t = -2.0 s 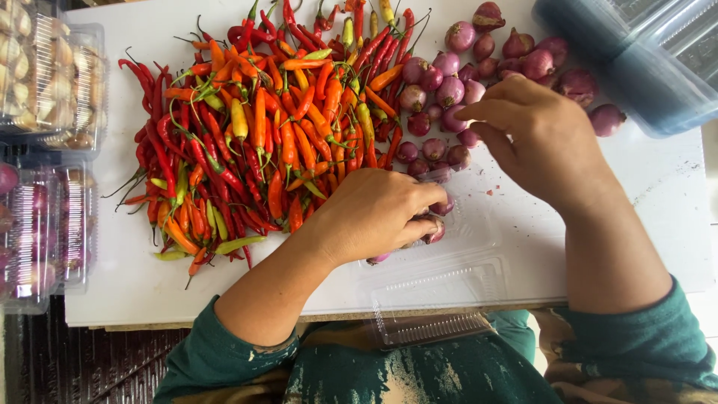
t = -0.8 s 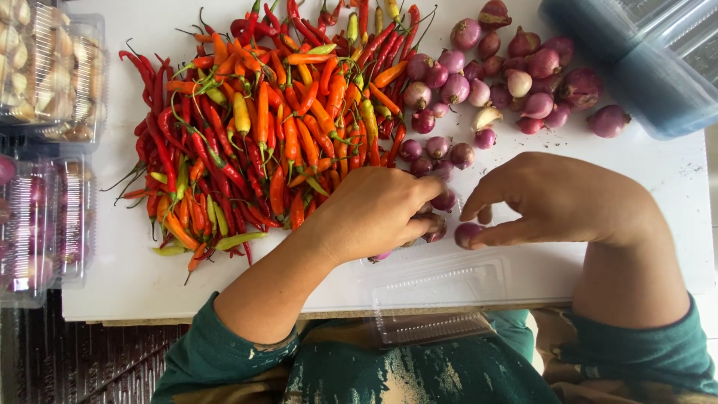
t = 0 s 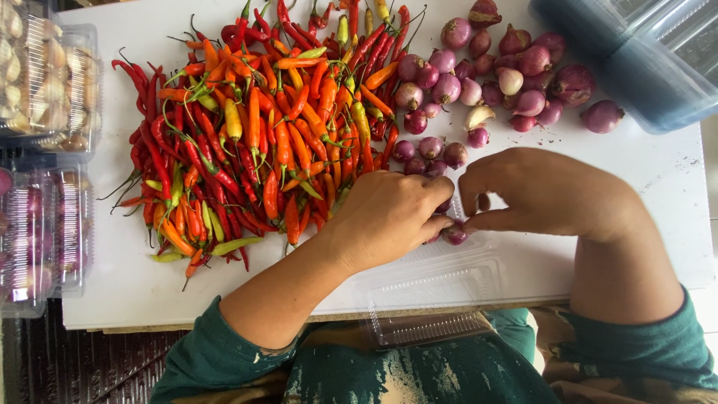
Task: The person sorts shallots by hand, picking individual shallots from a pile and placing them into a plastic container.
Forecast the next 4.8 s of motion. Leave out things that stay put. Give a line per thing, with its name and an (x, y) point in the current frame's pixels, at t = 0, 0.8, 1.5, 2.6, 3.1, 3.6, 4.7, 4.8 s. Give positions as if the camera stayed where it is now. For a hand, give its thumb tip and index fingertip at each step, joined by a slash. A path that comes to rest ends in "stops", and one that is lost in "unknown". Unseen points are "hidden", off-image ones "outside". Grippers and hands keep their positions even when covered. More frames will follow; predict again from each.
small purple shallot: (530, 103) (521, 121) (464, 212) (461, 209) (459, 203) stops
left hand: (448, 222)/(433, 205) (450, 227)/(428, 199) (447, 228)/(429, 199) (448, 225)/(430, 199) (439, 215)/(432, 206) (432, 214)/(429, 204) (439, 213)/(430, 195) (440, 213)/(428, 200)
right hand: (463, 227)/(474, 220) (505, 147)/(507, 133) (465, 218)/(473, 209) (471, 213)/(466, 214) (476, 221)/(476, 200) (475, 220)/(476, 200) (463, 219)/(459, 202) (462, 219)/(460, 201)

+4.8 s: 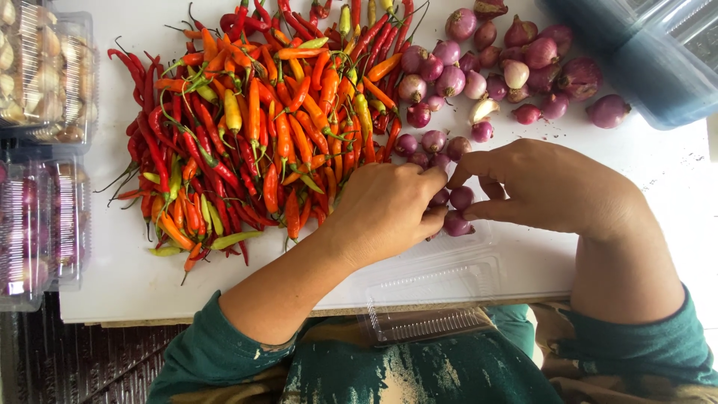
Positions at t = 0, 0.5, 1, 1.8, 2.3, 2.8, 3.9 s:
left hand: (442, 207)/(430, 194) (438, 207)/(430, 191) (444, 208)/(430, 192) (439, 206)/(430, 193) (451, 198)/(433, 191) (450, 179)/(425, 182) (444, 189)/(423, 180)
right hand: (465, 214)/(463, 196) (465, 209)/(462, 190) (461, 200)/(463, 198) (467, 205)/(469, 190) (455, 201)/(467, 186) (472, 195)/(490, 189) (485, 303)/(500, 300)

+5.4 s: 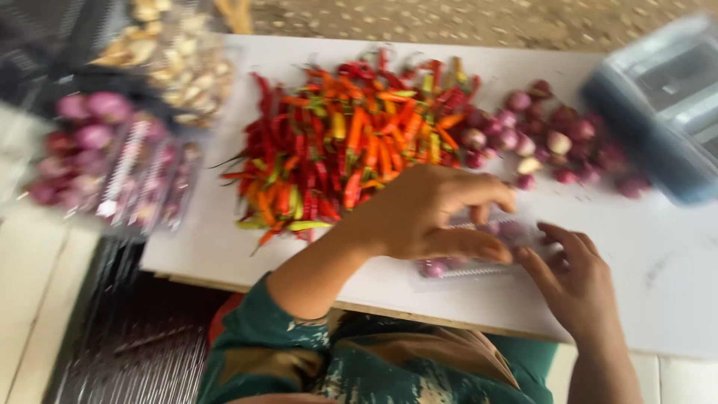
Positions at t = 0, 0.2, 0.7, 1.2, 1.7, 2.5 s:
clear plastic clamshell container: (485, 251) (480, 250) (487, 279) (405, 242) (231, 249) (23, 137)
clear plastic box of pink shallots: (88, 151) (88, 151) (88, 151) (88, 151) (88, 151) (116, 150)
left hand: (496, 258)/(511, 211) (491, 264)/(501, 214) (458, 267)/(461, 221) (289, 308)/(317, 180) (178, 270)/(179, 174) (32, 218)/(13, 191)
right hand: (523, 254)/(541, 229) (527, 251)/(542, 241) (562, 271)/(567, 254) (536, 193)/(521, 144) (311, 218)/(299, 194) (98, 145)/(98, 113)

